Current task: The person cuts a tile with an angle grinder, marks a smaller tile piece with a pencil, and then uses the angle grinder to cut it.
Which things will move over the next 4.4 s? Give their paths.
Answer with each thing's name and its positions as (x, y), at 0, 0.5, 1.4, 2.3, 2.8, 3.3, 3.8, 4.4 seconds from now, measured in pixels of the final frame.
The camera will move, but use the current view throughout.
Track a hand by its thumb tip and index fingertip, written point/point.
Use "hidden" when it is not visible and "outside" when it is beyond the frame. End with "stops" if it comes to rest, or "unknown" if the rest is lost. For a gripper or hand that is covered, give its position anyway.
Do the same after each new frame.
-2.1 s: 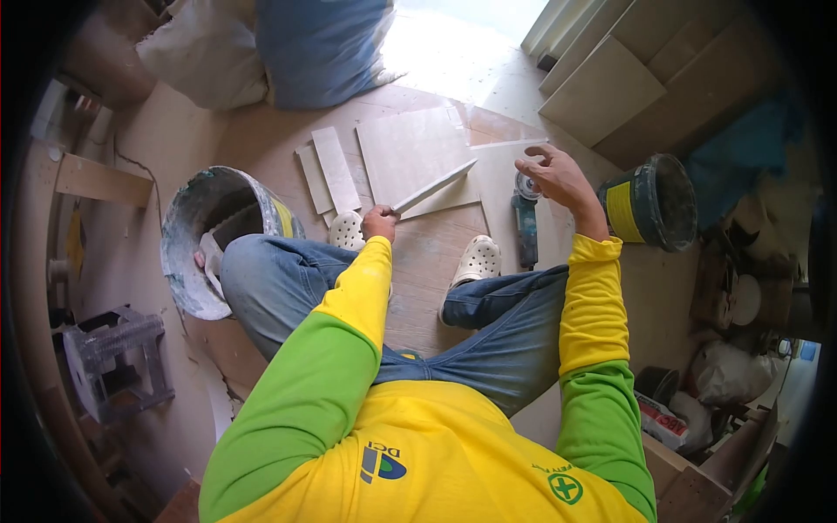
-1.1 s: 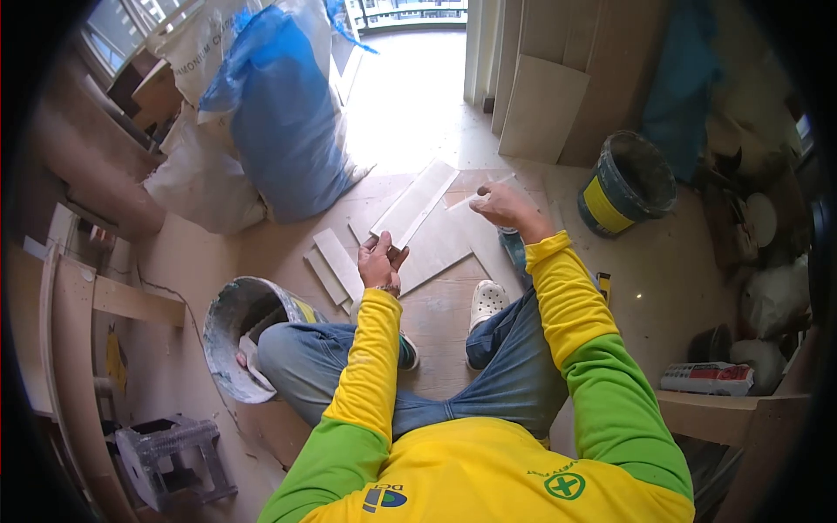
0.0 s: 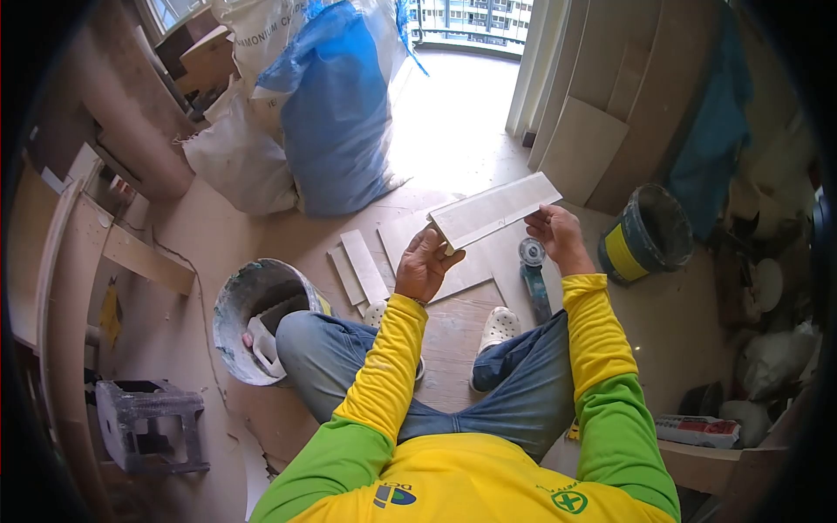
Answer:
narrow beige tile piece: (496, 211) (465, 249) (398, 264) (416, 263) (417, 264) (405, 262) (399, 260) (459, 311)
left hand: (420, 231)/(439, 224) (433, 242)/(476, 246) (377, 242)/(413, 244) (400, 245)/(428, 249) (402, 243)/(430, 253) (385, 239)/(416, 249) (376, 245)/(413, 246) (457, 310)/(469, 303)
right hand: (544, 204)/(536, 207) (496, 202)/(481, 202) (572, 395)/(569, 398) (594, 379)/(593, 379) (569, 396)/(568, 397) (708, 352)/(705, 353) outside/(726, 444) (527, 206)/(523, 185)

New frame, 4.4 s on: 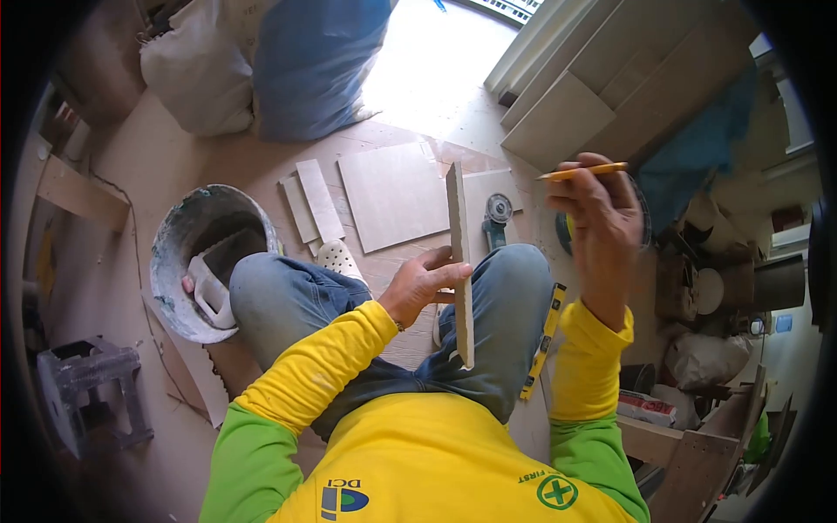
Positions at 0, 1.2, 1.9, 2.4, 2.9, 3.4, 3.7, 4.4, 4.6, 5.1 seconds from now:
narrow beige tile piece: (460, 264) (473, 283) stops
orange pencil: (582, 171) (529, 201) (520, 193) (520, 195) (522, 198) (523, 202) (525, 196) (523, 226) (522, 238) (517, 267)
left hand: (469, 265)/(464, 256) (482, 289)/(475, 274) stops
right hand: (594, 177)/(588, 153) (520, 191)/(519, 191) (505, 184)/(502, 185) (506, 184)/(501, 186) (508, 189)/(503, 190) (510, 193)/(505, 193) (512, 188)/(507, 189) (509, 218)/(505, 221) (507, 230)/(503, 230) (502, 261)/(500, 261)

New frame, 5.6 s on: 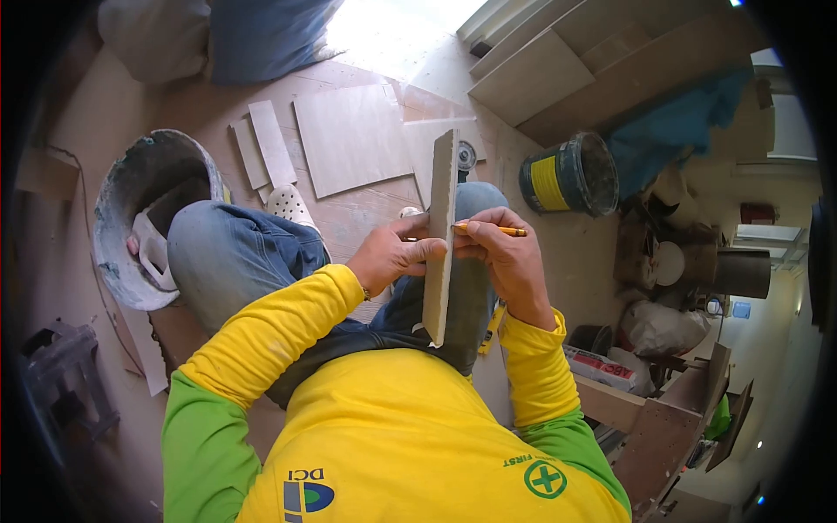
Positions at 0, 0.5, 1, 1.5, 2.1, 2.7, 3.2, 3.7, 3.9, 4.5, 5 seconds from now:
narrow beige tile piece: (441, 237) (440, 236) (440, 236) (441, 236) (439, 237) (439, 238) (439, 237) (439, 239) (439, 241) (419, 217) (409, 194)
orange pencil: (492, 230) (489, 255) (486, 284) (489, 283) (485, 314) (485, 319) (485, 340) (503, 329) (513, 320) (688, 501) hidden
left hand: (444, 242)/(440, 222) (443, 242)/(439, 221) (444, 241)/(437, 224) (448, 242)/(440, 224) (449, 239)/(439, 227) (449, 241)/(437, 226) (448, 239)/(438, 228) (445, 235)/(438, 229) (443, 235)/(440, 230) (422, 207)/(425, 209) (407, 182)/(416, 183)
right hand: (475, 221)/(471, 221) (473, 249)/(468, 249) (470, 277)/(466, 275) (470, 277)/(467, 275) (466, 310)/(464, 309) (466, 315)/(464, 314) (467, 337)/(463, 337) (492, 319)/(484, 321) (505, 312)/(495, 311) (665, 519)/(687, 496) unknown

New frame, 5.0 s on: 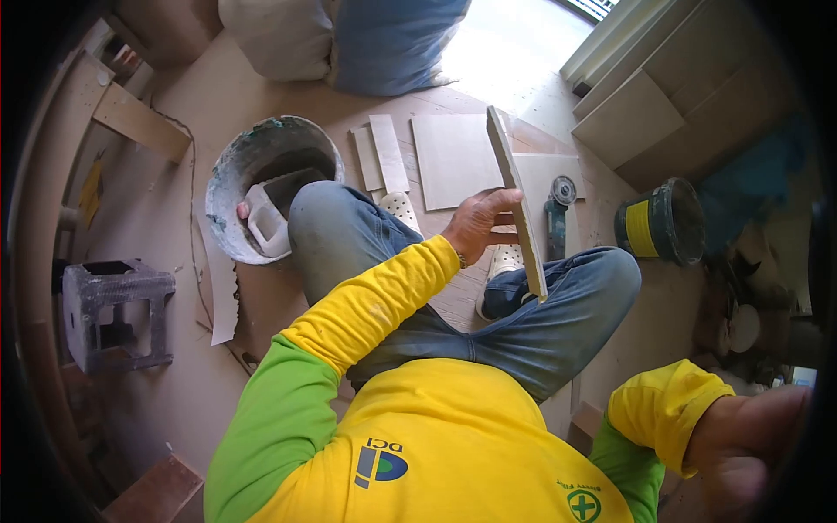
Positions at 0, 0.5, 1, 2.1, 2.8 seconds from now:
narrow beige tile piece: (517, 203) (432, 122) (344, 100) (407, 93) (408, 90)
teal angle grinder: (557, 217) (557, 217) (563, 214) (539, 361) (539, 361)
left hand: (516, 190)/(523, 196) (392, 100)/(420, 95) (331, 77)/(341, 83) (387, 70)/(407, 74) (390, 68)/(406, 74)

